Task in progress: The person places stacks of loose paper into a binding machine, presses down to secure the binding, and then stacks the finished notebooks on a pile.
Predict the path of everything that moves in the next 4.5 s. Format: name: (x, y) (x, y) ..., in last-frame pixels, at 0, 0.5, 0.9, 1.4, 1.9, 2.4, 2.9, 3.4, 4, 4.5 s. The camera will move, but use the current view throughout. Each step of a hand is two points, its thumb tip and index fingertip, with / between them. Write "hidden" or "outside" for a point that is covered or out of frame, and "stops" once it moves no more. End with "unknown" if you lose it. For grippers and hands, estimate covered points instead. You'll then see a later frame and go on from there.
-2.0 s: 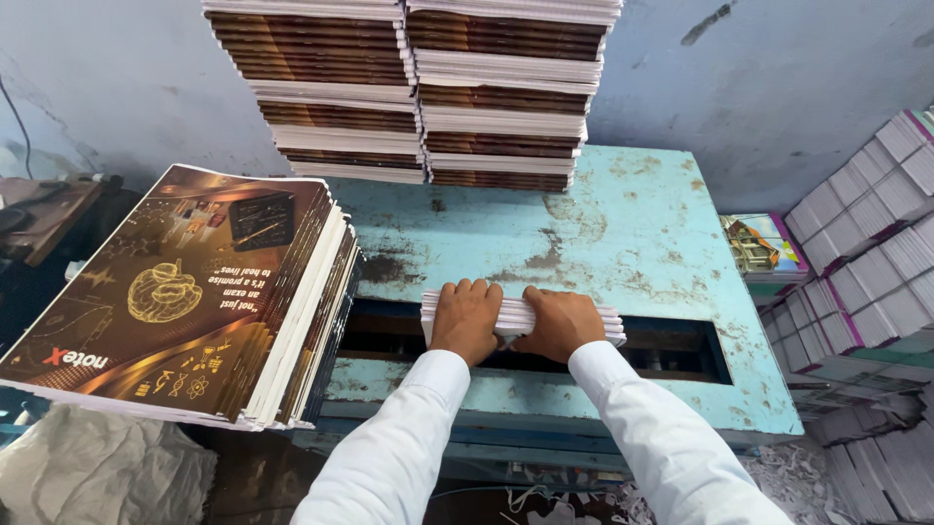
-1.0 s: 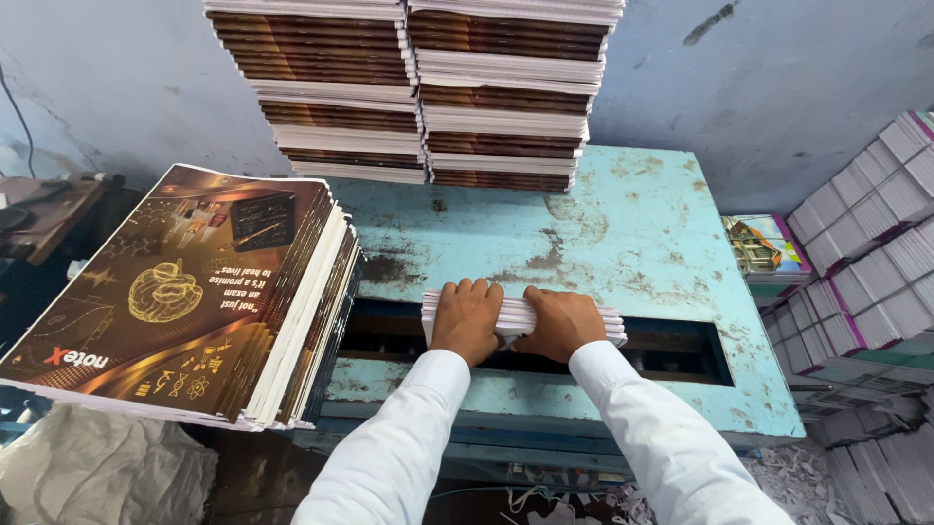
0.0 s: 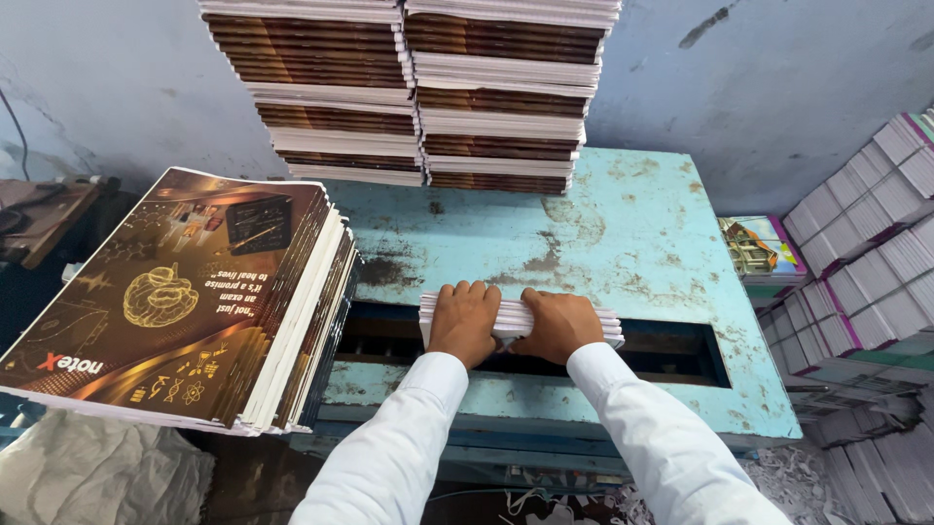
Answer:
bundle of blue-and-white notebooks: (520, 321) (518, 321) (517, 321) (518, 321) (518, 320) (517, 321) (517, 322) (519, 321) (527, 323) (524, 280)
left hand: (486, 333)/(491, 303) (491, 337)/(491, 304) (492, 337)/(491, 303) (493, 338)/(491, 303) (491, 338)/(491, 303) (492, 338)/(491, 303) (489, 336)/(491, 304) (493, 340)/(491, 306) (502, 336)/(486, 280) (442, 300)/(425, 287)
right hand: (513, 347)/(531, 310) (512, 348)/(530, 310) (513, 347)/(530, 311) (512, 348)/(531, 310) (513, 347)/(530, 311) (513, 347)/(530, 311) (513, 347)/(530, 311) (513, 347)/(531, 310) (535, 348)/(538, 308) (553, 303)/(578, 271)

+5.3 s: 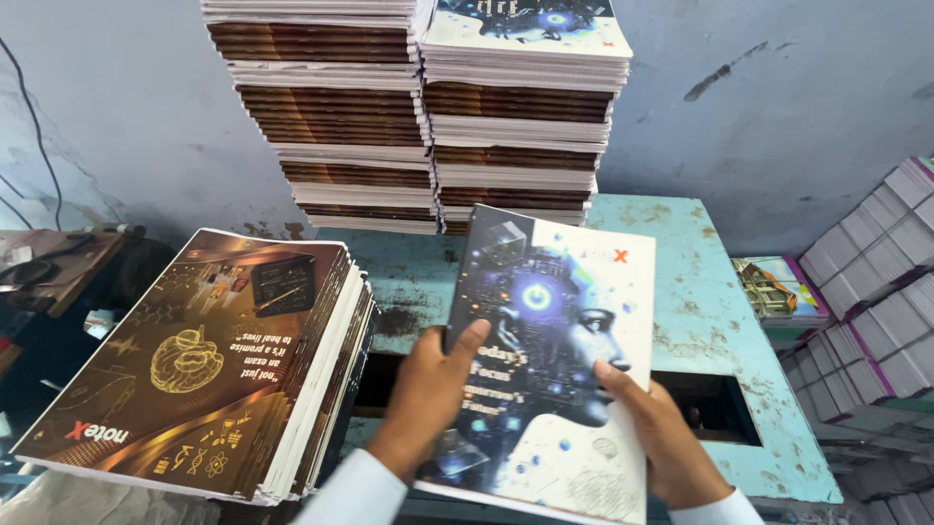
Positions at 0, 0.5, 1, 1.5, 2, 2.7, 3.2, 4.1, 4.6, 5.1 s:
bundle of blue-and-white notebooks: (543, 365) (306, 344) (187, 361) (195, 350) (188, 317) stops
bundle of blue-and-white notebooks: (525, 38) (525, 38) (525, 38) (525, 38) (525, 38) (525, 38) (526, 34) (529, 34) (562, 44) (573, 58)
left hand: (482, 324)/(471, 350) (239, 275)/(254, 311) (125, 310)/(136, 346) (141, 317)/(119, 354) (331, 290)/(321, 260) (486, 149)/(480, 120) (474, 99)/(492, 49) (485, 89)/(497, 65) (534, 96)/(539, 70) (519, 94)/(539, 70)
right hand: (601, 371)/(581, 378) (387, 361)/(375, 369) (226, 363)/(243, 381) (209, 370)/(294, 403) (377, 362)/(405, 390) (560, 198)/(580, 183) (561, 113)/(577, 80) (566, 97)/(567, 41) (604, 97)/(600, 68) (616, 90)/(614, 45)

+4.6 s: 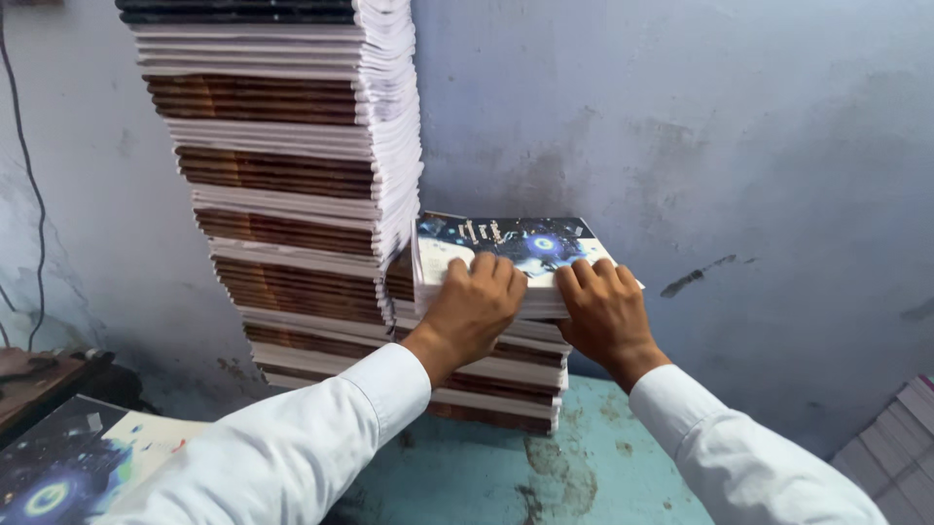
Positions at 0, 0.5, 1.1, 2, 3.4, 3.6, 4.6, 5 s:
bundle of blue-and-white notebooks: (522, 262) (525, 291) (505, 412) outside outside outside outside outside
left hand: (494, 301)/(499, 282) (475, 304)/(496, 287) (462, 408)/(487, 388) outside outside outside outside outside
right hand: (570, 307)/(565, 281) (575, 318)/(571, 279) (603, 437)/(584, 400) outside outside outside outside outside

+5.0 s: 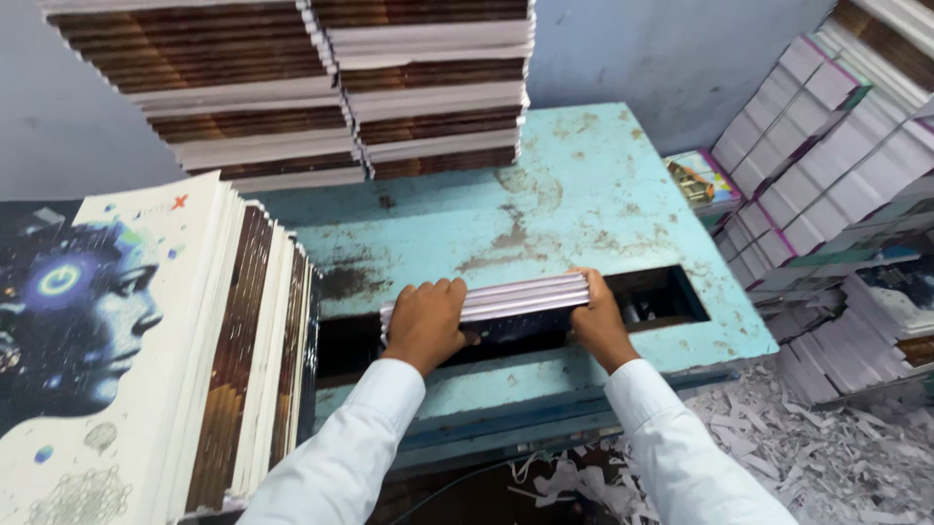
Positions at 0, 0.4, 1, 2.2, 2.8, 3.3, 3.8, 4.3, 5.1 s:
right hand: (579, 309)/(566, 276) (618, 388)/(625, 374) (538, 472)/(537, 456) (527, 460)/(521, 449) (529, 397)/(526, 393) (508, 338)/(507, 268) (506, 337)/(512, 292) stops

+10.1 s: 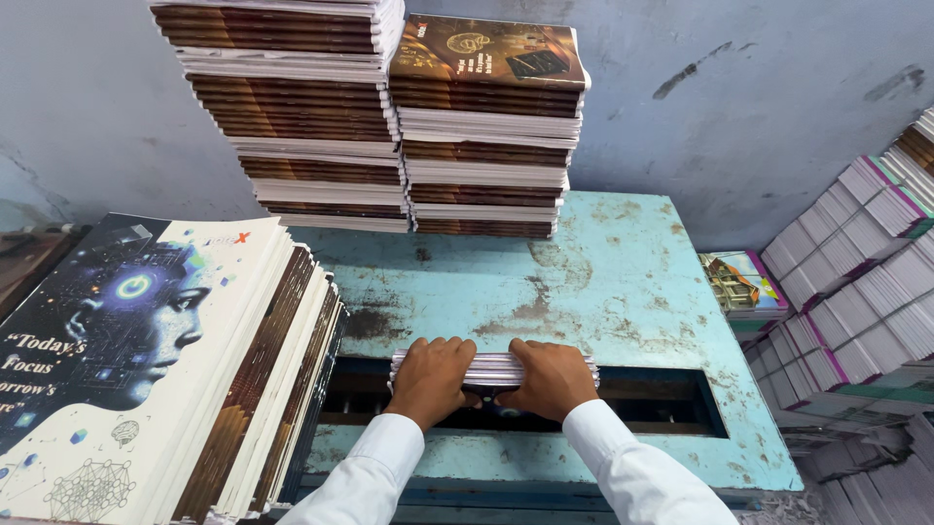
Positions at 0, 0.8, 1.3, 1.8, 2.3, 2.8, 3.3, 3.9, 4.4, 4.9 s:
bundle of blue-and-white notebooks: (493, 370) (492, 371) (492, 372) (492, 372) (490, 373) (491, 372) (488, 372) (491, 371) (525, 389) (527, 388)
left hand: (477, 404)/(465, 363) (477, 405)/(464, 364) (477, 406)/(466, 364) (478, 407)/(464, 365) (476, 407)/(463, 366) (475, 408)/(462, 366) (474, 403)/(475, 346) (484, 401)/(472, 363) (507, 364)/(501, 357) (527, 354)/(529, 357)
right hand: (501, 400)/(520, 364) (498, 402)/(519, 366) (498, 402)/(519, 367) (497, 403)/(518, 366) (497, 403)/(518, 367) (497, 403)/(516, 367) (496, 402)/(514, 366) (500, 401)/(518, 362) (553, 318)/(546, 351) (559, 349)/(529, 370)

